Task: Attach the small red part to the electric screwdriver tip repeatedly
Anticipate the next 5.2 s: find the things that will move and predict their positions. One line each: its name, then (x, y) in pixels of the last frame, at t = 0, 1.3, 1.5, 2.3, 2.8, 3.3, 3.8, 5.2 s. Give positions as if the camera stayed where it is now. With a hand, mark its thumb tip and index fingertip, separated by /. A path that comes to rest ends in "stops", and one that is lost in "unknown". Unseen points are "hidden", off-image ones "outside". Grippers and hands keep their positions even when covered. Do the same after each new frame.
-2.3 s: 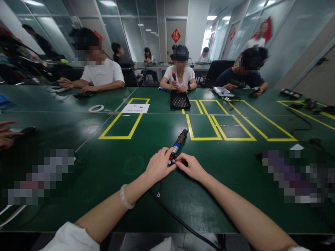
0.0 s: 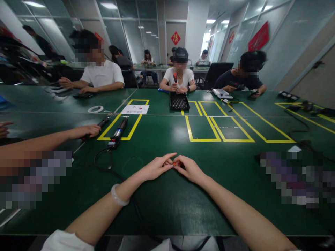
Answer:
black and blue corded electric screwdriver: (119, 132) (119, 132) (119, 132) (130, 133) (168, 144) (175, 148) (175, 147) (120, 130)
left hand: (173, 166)/(178, 154) (170, 160)/(170, 159) (147, 143)/(146, 138) (135, 145)/(129, 138) (167, 162)/(165, 148) (172, 168)/(173, 153) (174, 165)/(173, 150) (119, 141)/(116, 139)

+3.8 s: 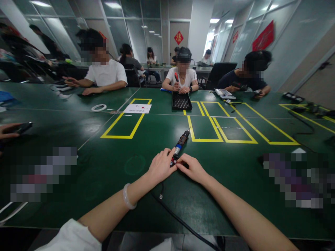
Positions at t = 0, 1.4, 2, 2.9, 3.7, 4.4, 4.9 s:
black and blue corded electric screwdriver: (179, 146) (124, 128) (123, 130) (123, 130) (123, 130) (123, 129) (154, 136)
left hand: (176, 164)/(176, 149) (123, 139)/(119, 137) (174, 162)/(178, 154) (177, 165)/(178, 162) (143, 140)/(142, 134) (127, 140)/(120, 134) (154, 150)/(152, 138)

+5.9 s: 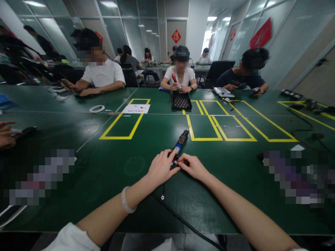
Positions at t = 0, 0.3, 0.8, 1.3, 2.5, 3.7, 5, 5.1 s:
black and blue corded electric screwdriver: (178, 146) (178, 146) (160, 137) (115, 131) (110, 131) stops
left hand: (178, 167)/(177, 150) (176, 163)/(176, 149) (157, 151)/(156, 139) (116, 141)/(111, 133) (177, 162)/(180, 155) (178, 164)/(179, 161) (120, 138)/(110, 131) (115, 140)/(103, 136)

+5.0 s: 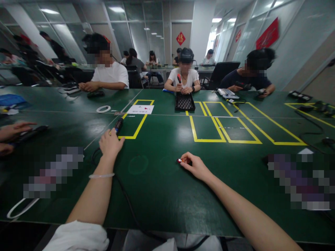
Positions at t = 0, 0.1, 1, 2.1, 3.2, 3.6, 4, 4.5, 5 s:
black and blue corded electric screwdriver: (117, 130) (116, 130) (144, 131) (183, 146) (137, 130) (121, 129) stops
left hand: (126, 137)/(117, 130) (120, 139)/(110, 134) (146, 145)/(141, 136) (178, 165)/(180, 151) (136, 141)/(131, 134) (121, 140)/(116, 136) (122, 136)/(119, 137) (176, 162)/(181, 155) (179, 168)/(180, 159)

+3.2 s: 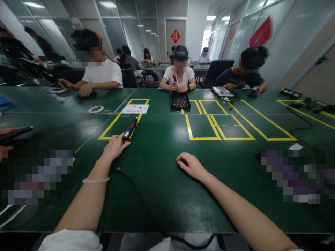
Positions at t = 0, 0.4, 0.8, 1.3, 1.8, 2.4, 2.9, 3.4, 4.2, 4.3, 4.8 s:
black and blue corded electric screwdriver: (129, 130) (112, 130) (113, 130) (111, 133) (111, 133) (111, 133) (111, 133) (113, 131) (142, 134) (151, 135) (177, 146)
left hand: (129, 142)/(124, 135) (114, 142)/(108, 137) (114, 138)/(111, 138) (170, 162)/(175, 155) (174, 168)/(175, 159) (175, 164)/(175, 161) (166, 154)/(169, 146) (119, 142)/(108, 138) (146, 147)/(141, 138) (153, 150)/(150, 139) (172, 167)/(176, 150)
right hand: (179, 162)/(178, 163) (179, 163)/(178, 164) (179, 163)/(177, 163) (175, 169)/(172, 162) (174, 164)/(174, 163) (175, 160)/(176, 167) (175, 164)/(175, 163) (175, 166)/(175, 164) (176, 162)/(176, 160) stops

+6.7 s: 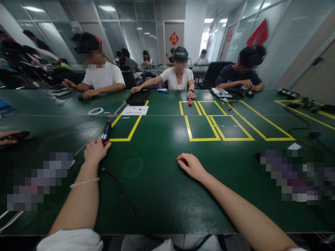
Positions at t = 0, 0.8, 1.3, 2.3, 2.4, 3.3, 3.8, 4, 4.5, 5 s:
black and blue corded electric screwdriver: (106, 133) (104, 135) (104, 135) (104, 135) (104, 135) (106, 134) (131, 133) (149, 137) (175, 148) (175, 148)
left hand: (111, 143)/(103, 140) (148, 142)/(150, 142) (174, 164)/(178, 156) (173, 161)/(174, 162) (167, 154)/(169, 157) (113, 143)/(104, 140) (136, 146)/(130, 139) (151, 151)/(148, 140) (171, 167)/(173, 151) (173, 168)/(174, 151)
right hand: (179, 162)/(178, 163) (178, 163)/(177, 162) (174, 168)/(174, 166) (175, 164)/(176, 161) (175, 163)/(176, 161) (176, 162)/(177, 161) (175, 163)/(176, 161) (175, 163)/(176, 161) (175, 165)/(177, 163) (174, 166)/(175, 164)

